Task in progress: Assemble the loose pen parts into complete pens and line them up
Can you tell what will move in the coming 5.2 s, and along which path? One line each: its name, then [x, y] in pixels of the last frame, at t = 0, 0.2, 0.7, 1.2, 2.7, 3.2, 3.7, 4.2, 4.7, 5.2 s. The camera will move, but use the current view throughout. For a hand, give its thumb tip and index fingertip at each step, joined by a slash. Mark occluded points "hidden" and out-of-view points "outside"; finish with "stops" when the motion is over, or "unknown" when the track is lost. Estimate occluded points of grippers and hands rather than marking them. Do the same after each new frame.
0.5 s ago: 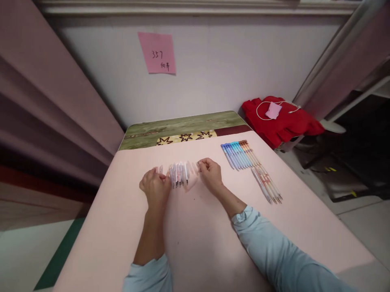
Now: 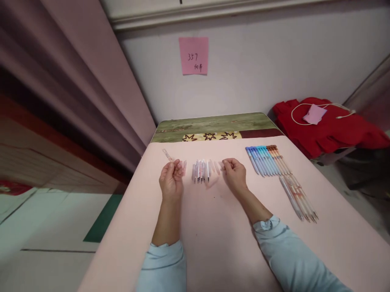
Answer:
pink patterned pen barrel: [168, 156] [170, 156] [185, 158] [181, 158] hidden hidden hidden hidden [171, 171] [175, 170]
white ink refill: [208, 170] [208, 170] [208, 170] [208, 170] [208, 170] [203, 169] [202, 168] [194, 164] [181, 164] [186, 165]
left hand: [174, 163]/[174, 164] [175, 163]/[173, 162] [189, 167]/[189, 165] [187, 167]/[187, 164] [207, 175]/[203, 181] [202, 173]/[198, 180] [203, 173]/[200, 179] [203, 168]/[198, 173] [185, 164]/[186, 166] [189, 164]/[190, 168]
right hand: [225, 161]/[223, 165] [222, 165]/[219, 166] [209, 178]/[205, 174] [217, 172]/[213, 170] [218, 170]/[217, 169] [215, 178]/[216, 180] [217, 178]/[218, 179] [207, 177]/[208, 179] [205, 175]/[207, 176] [204, 176]/[205, 180]

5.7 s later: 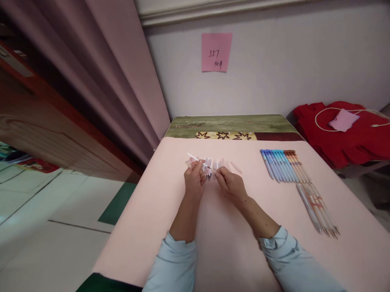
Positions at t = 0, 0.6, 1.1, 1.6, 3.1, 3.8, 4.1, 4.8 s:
pink patterned pen barrel: [188, 164] [191, 165] [198, 163] [197, 161] [199, 160] [203, 161] stops
white ink refill: [197, 161] [202, 161] [213, 159] [223, 155] [211, 165] hidden hidden hidden
translucent pink pen grip: [216, 172] [216, 172] [221, 168] [225, 163] [221, 169] stops
right hand: [217, 174]/[217, 178] [218, 174]/[217, 176] [222, 170]/[222, 172] [228, 165]/[222, 163] [221, 171]/[224, 166] [221, 169]/[222, 172] [221, 168]/[221, 179] [220, 170]/[221, 174]

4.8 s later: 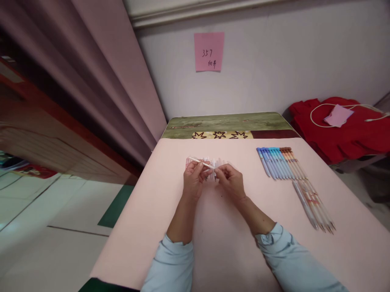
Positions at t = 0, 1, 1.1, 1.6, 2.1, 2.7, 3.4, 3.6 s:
pink patterned pen barrel: [199, 161] [199, 162] [199, 162] [200, 162] [200, 162] [200, 162] [282, 165] [333, 192]
translucent pink pen grip: [214, 169] [214, 170] [214, 170] [213, 170] [214, 171] [213, 170] [294, 182] [345, 209]
left hand: [204, 162]/[203, 163] [203, 163]/[203, 164] [204, 163]/[203, 164] [204, 163]/[204, 164] [205, 163]/[205, 166] [207, 164]/[205, 165] [196, 161]/[198, 164] [192, 160]/[194, 164]
right hand: [216, 170]/[218, 174] [217, 170]/[217, 178] [217, 170]/[217, 177] [214, 171]/[216, 174] [217, 170]/[216, 180] [213, 171]/[216, 175] [294, 186]/[293, 186] [345, 211]/[344, 213]

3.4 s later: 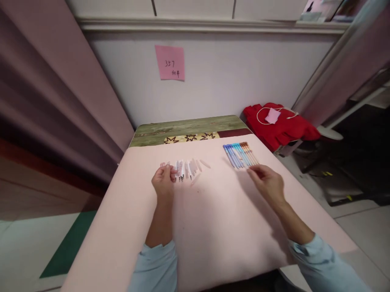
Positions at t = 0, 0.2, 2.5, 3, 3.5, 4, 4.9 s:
pink patterned pen barrel: [239, 157] [274, 170] [266, 175] stops
translucent pink pen grip: [247, 167] [281, 180] [275, 188] stops
right hand: [249, 171]/[249, 171] [281, 181]/[282, 184] [193, 170]/[196, 172] [202, 162]/[202, 165] stops

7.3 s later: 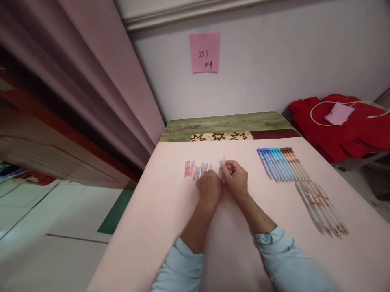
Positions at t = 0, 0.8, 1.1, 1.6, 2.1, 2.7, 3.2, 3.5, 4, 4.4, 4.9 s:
white ink refill: hidden [197, 157] [197, 157] [201, 157] [203, 158] [218, 158] [225, 155] stops
translucent lavender pen grip: [222, 165] [209, 178] [209, 177] [209, 174] [208, 173] [218, 168] [225, 165] stops
left hand: [214, 177]/[214, 178] [200, 162]/[199, 170] [201, 162]/[199, 169] [204, 163]/[203, 169] [204, 164]/[204, 168] [174, 163]/[182, 168] [182, 169]/[181, 169] [191, 171]/[190, 175] [195, 178]/[193, 181] [197, 177]/[195, 180] [201, 181]/[198, 185]
right hand: [223, 166]/[224, 164] [212, 182]/[209, 181] [210, 182]/[207, 181] [209, 178]/[208, 175] [208, 178]/[208, 176] [220, 167]/[214, 166] [226, 162]/[225, 160] stops

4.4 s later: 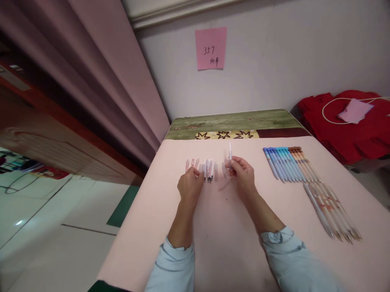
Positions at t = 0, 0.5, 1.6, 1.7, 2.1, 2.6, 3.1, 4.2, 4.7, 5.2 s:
white ink refill: [230, 153] [230, 153] [201, 170] [202, 170] hidden hidden hidden hidden hidden hidden
translucent lavender pen grip: [230, 164] [231, 164] [209, 178] [209, 178] [213, 170] stops
lavender patterned pen barrel: [200, 169] hidden [189, 161] [189, 161] [194, 163] stops
left hand: [201, 174]/[199, 177] [205, 179]/[203, 183] [196, 164]/[195, 169] [197, 164]/[195, 171] [203, 166]/[201, 170] [203, 165]/[203, 166] [203, 165]/[201, 168] stops
right hand: [231, 161]/[230, 159] [231, 161]/[231, 159] [211, 183]/[209, 179] [211, 182]/[209, 179] [214, 174]/[217, 170] [216, 171]/[217, 176] stops

